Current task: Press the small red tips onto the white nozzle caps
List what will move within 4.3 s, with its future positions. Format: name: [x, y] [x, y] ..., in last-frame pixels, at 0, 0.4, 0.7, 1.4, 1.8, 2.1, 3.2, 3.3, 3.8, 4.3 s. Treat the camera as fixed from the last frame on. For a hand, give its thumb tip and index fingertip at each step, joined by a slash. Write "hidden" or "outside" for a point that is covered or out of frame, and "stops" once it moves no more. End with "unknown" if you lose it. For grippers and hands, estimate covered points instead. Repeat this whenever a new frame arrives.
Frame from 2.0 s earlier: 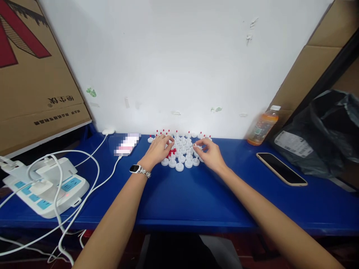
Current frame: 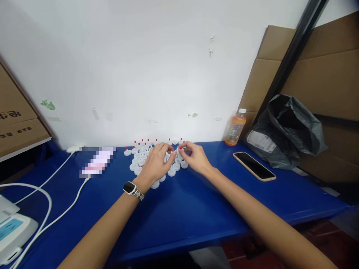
white nozzle cap: [183, 150] [173, 161] [171, 160] [171, 159] [172, 161] [175, 159] [179, 176] [180, 177] [183, 165] [183, 165]
left hand: [175, 153]/[173, 153] [170, 158]/[169, 166] [167, 151]/[168, 163] [171, 160]/[169, 168] [167, 151]/[164, 165] [154, 149]/[151, 160] [171, 169]/[172, 168] [171, 170]/[174, 167] [172, 166]/[171, 166] [169, 159]/[168, 163]
right hand: [181, 151]/[179, 149] [171, 163]/[170, 159] [171, 160]/[168, 159] [169, 165]/[172, 162] [171, 161]/[169, 162] [174, 159]/[176, 159] [182, 174]/[180, 175] [181, 174]/[179, 175] [186, 150]/[186, 150] [182, 143]/[182, 142]

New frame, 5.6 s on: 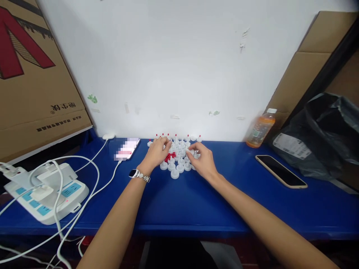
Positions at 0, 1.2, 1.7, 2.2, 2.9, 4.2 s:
white nozzle cap: [176, 139] [177, 137] [179, 133] [179, 148] [188, 147] hidden
left hand: [171, 142]/[168, 148] [170, 149]/[170, 153] [167, 143]/[168, 147] [176, 145]/[173, 152] [169, 147]/[168, 149] [178, 145]/[177, 151]
right hand: [190, 152]/[189, 151] [177, 135]/[179, 136] [175, 132]/[174, 131] [175, 151]/[175, 147] [183, 146]/[182, 144] [188, 137]/[187, 136]

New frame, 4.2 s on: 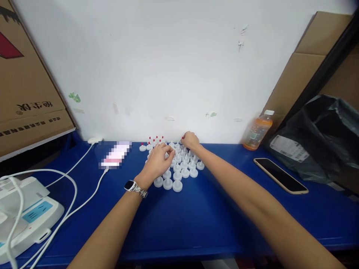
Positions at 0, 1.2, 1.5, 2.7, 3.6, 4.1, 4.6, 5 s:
white nozzle cap: [185, 140] [174, 152] [173, 154] [185, 153] hidden hidden hidden hidden
white nozzle cap: [195, 142] [195, 142] [195, 142] [195, 142] [195, 142] [196, 141] [186, 151] [182, 153]
small red tip: [196, 139] [196, 139] [196, 139] [196, 139] [196, 139] [195, 138] [180, 149] hidden
left hand: [174, 151]/[173, 157] [169, 145]/[168, 158] [168, 146]/[167, 157] [164, 147]/[161, 157] [178, 156]/[177, 162] [190, 148]/[188, 155] [178, 153]/[173, 156] [177, 149]/[176, 159]
right hand: [184, 140]/[183, 139] [173, 155]/[169, 148] [175, 154]/[167, 150] [184, 153]/[183, 150] [191, 163]/[190, 164] [195, 141]/[196, 140] [182, 154]/[180, 151] [182, 156]/[177, 150]

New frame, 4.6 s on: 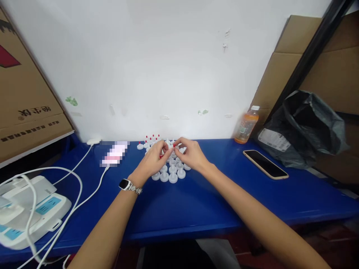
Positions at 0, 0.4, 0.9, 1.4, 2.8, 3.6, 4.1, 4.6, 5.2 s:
white nozzle cap: [179, 146] [175, 148] [189, 144] [193, 159] hidden hidden hidden hidden hidden
white nozzle cap: [184, 138] [184, 138] [184, 138] [184, 138] [184, 138] [175, 152] [180, 149] [186, 152] [188, 165]
left hand: [172, 149]/[168, 152] [171, 145]/[171, 154] [154, 138]/[153, 150] [166, 149]/[166, 154] [176, 148]/[175, 153] [172, 147]/[170, 154] [160, 138]/[160, 150] [163, 148]/[164, 150] [162, 147]/[160, 153]
right hand: [176, 149]/[174, 147] [175, 151]/[171, 146] [187, 145]/[185, 141] [193, 156]/[192, 156] [181, 138]/[187, 136] [176, 153]/[176, 150] [178, 154]/[180, 148] [184, 153]/[186, 154] [188, 168]/[187, 166]

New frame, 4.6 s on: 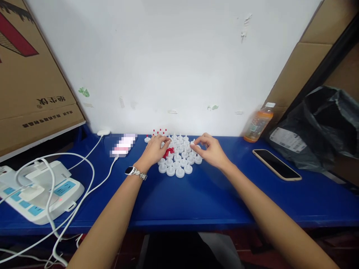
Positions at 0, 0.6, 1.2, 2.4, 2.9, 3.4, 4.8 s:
white nozzle cap: [195, 146] [196, 160] hidden hidden hidden hidden hidden
white nozzle cap: [165, 134] [165, 134] [164, 135] [174, 139] [183, 138] hidden hidden
white nozzle cap: [148, 140] [148, 140] [148, 140] [148, 140] [148, 140] [147, 141] [162, 139]
small red tip: [150, 137] [150, 137] [150, 137] [150, 137] [151, 139] [151, 140] [166, 136]
left hand: [170, 142]/[171, 143] [170, 140]/[167, 147] [161, 152]/[158, 157] [171, 136]/[171, 145] [166, 139]/[164, 145] [149, 134]/[153, 141] [165, 143]/[165, 137]
right hand: [192, 147]/[194, 149] [195, 162]/[194, 161] [165, 134]/[166, 134] [175, 141]/[170, 138] [183, 138]/[181, 136] [161, 153]/[159, 154] [165, 135]/[169, 142]

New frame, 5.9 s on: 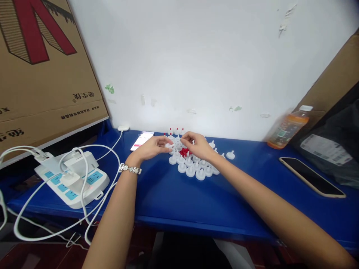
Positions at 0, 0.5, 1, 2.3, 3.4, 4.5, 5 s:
white nozzle cap: [169, 146] [166, 156] [167, 156] [167, 156] hidden hidden hidden
white nozzle cap: hidden [164, 137] [164, 138] [165, 128] [164, 151] hidden hidden
left hand: [172, 151]/[173, 146] [170, 157]/[170, 154] [167, 140]/[165, 142] [174, 132]/[169, 128] [167, 150]/[167, 149] [158, 144]/[161, 143] [164, 141]/[159, 133]
right hand: [182, 140]/[182, 142] [177, 138]/[178, 142] [169, 133]/[170, 134] [191, 135]/[198, 142] [182, 139]/[182, 141] [166, 132]/[168, 133] [164, 130]/[166, 134]

